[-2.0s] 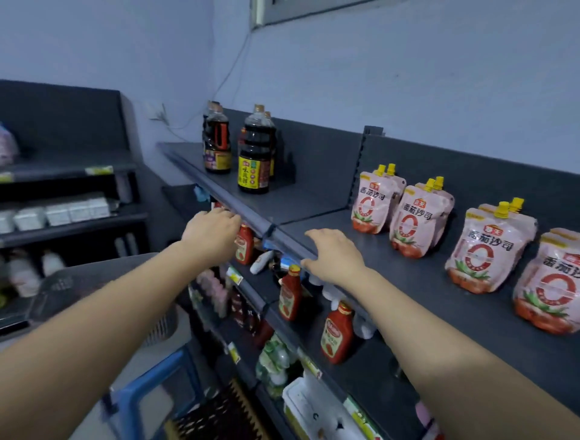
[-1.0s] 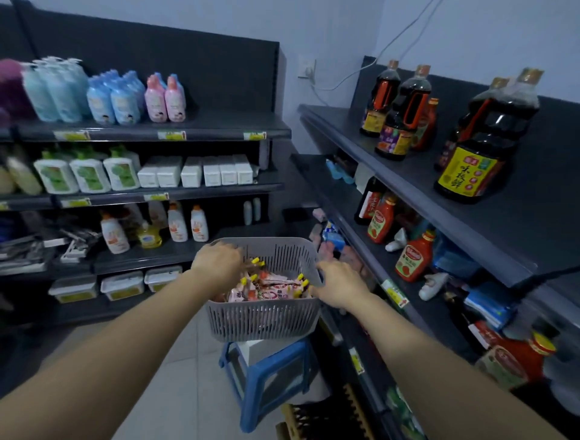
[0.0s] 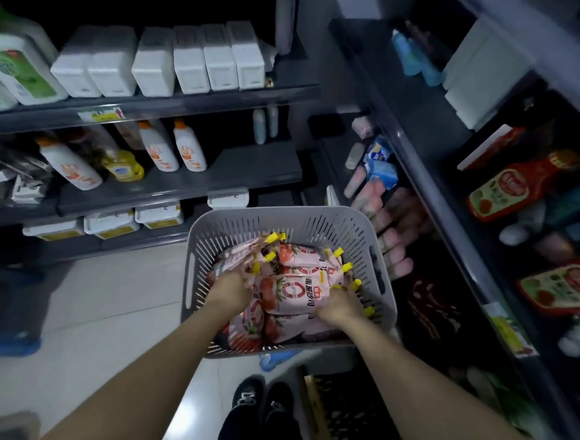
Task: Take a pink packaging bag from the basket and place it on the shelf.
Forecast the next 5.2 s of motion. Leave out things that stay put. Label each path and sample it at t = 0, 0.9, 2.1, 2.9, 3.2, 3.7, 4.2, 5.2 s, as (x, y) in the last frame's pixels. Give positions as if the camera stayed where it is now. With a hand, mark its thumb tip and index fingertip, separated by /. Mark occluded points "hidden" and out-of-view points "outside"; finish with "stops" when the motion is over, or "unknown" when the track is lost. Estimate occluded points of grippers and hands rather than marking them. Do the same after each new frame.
pink ketchup pouch with yellow cap: (246, 287) (248, 285) (432, 428) hidden hidden hidden hidden hidden
pink ketchup pouch with yellow cap: (297, 292) (297, 283) outside hidden hidden hidden hidden hidden
left hand: (245, 290)/(241, 289) (258, 283)/(253, 287) (435, 347)/(450, 333) unknown
right hand: (312, 309)/(324, 306) (310, 286)/(310, 278) outside unknown

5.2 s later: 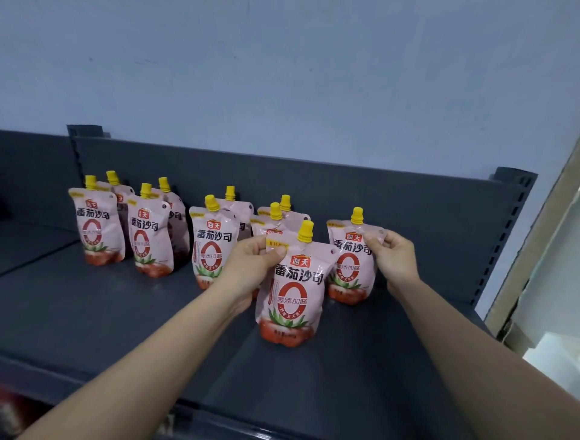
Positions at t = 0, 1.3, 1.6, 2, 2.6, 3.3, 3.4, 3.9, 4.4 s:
pink ketchup pouch with yellow cap: (294, 290) (348, 281) (348, 282) (352, 278) (356, 273) hidden hidden hidden hidden
pink ketchup pouch with yellow cap: (352, 261) (359, 230) (359, 230) (359, 230) (359, 230) hidden hidden hidden hidden
left hand: (285, 248)/(294, 244) (332, 244)/(340, 244) (338, 256)/(331, 247) (339, 251)/(329, 242) (196, 268)/(184, 251) outside outside unknown
right hand: (364, 234)/(361, 233) (373, 237)/(380, 257) (364, 249)/(375, 262) (362, 247)/(369, 252) (240, 251)/(238, 212) outside outside outside outside

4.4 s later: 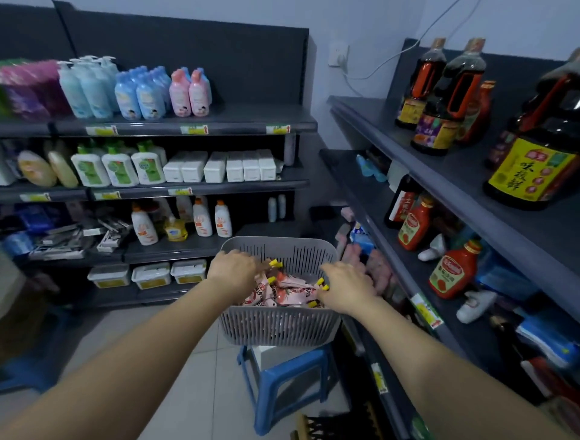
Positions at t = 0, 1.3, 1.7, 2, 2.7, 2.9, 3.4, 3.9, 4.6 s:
pink ketchup pouch with yellow cap: hidden (257, 288) (259, 290) (259, 289) (270, 272) (281, 265) (306, 254) (420, 287) hidden
pink ketchup pouch with yellow cap: hidden (289, 314) (285, 313) (286, 314) (300, 267) (310, 264) (350, 260) (500, 328) hidden
left hand: (252, 277)/(251, 264) (252, 283)/(256, 277) (259, 284)/(257, 281) (259, 280)/(256, 283) (260, 265)/(268, 261) (270, 249)/(275, 253) (300, 228)/(297, 238) (417, 241)/(416, 254) outside
right hand: (315, 291)/(320, 272) (298, 302)/(309, 307) (301, 306)/(308, 307) (304, 310)/(301, 312) (311, 261)/(308, 261) (322, 253)/(319, 252) (377, 242)/(369, 244) (573, 305)/(555, 310) unknown

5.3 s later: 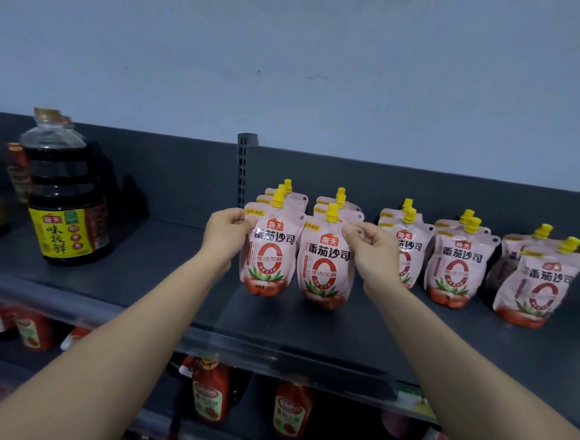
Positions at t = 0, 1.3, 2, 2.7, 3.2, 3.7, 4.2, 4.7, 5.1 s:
pink ketchup pouch with yellow cap: (326, 260) (329, 257) (329, 256) (328, 247) stops
left hand: (253, 219)/(260, 220) (260, 232)/(263, 226) (255, 227)/(259, 227) (215, 254)/(205, 235) outside outside outside outside outside
right hand: (343, 225)/(341, 227) (340, 242)/(340, 236) (338, 245)/(342, 245) (300, 243)/(310, 223) (137, 364)/(145, 316) outside outside outside outside

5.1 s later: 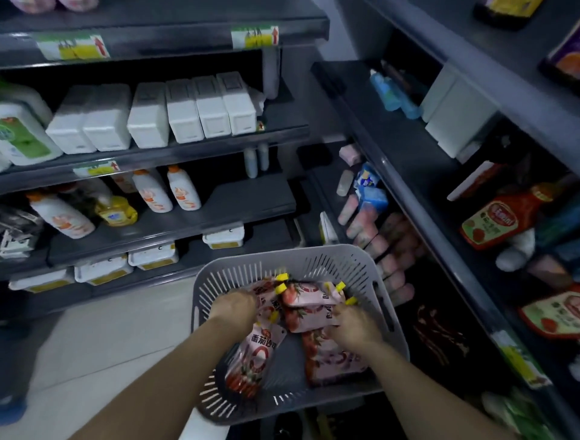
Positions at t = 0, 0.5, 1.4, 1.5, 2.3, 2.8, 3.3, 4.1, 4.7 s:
pink ketchup pouch with yellow cap: (256, 354) (255, 349) (271, 312) (276, 310) (446, 380) outside hidden hidden hidden
pink ketchup pouch with yellow cap: (311, 294) (309, 293) (325, 297) (331, 298) outside hidden hidden hidden hidden
left hand: (251, 311)/(248, 303) (246, 307)/(249, 306) (271, 289)/(274, 294) (276, 289)/(278, 293) (466, 355)/(477, 365) unknown
right hand: (324, 327)/(332, 320) (314, 301)/(311, 305) (335, 300)/(335, 293) (341, 299)/(340, 290) outside unknown

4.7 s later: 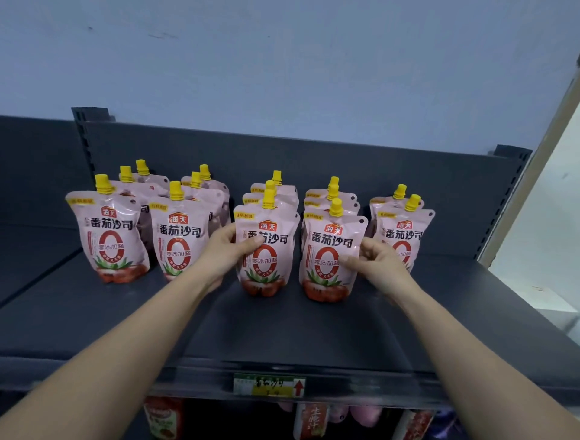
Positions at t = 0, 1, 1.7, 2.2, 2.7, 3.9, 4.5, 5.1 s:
pink ketchup pouch with yellow cap: (331, 256) (332, 254) (342, 269) hidden hidden hidden hidden hidden
left hand: (262, 238)/(263, 227) (263, 251)/(239, 207) (126, 323)/(104, 261) unknown
right hand: (340, 257)/(341, 242) (339, 255)/(356, 224) (203, 311)/(200, 254) outside unknown

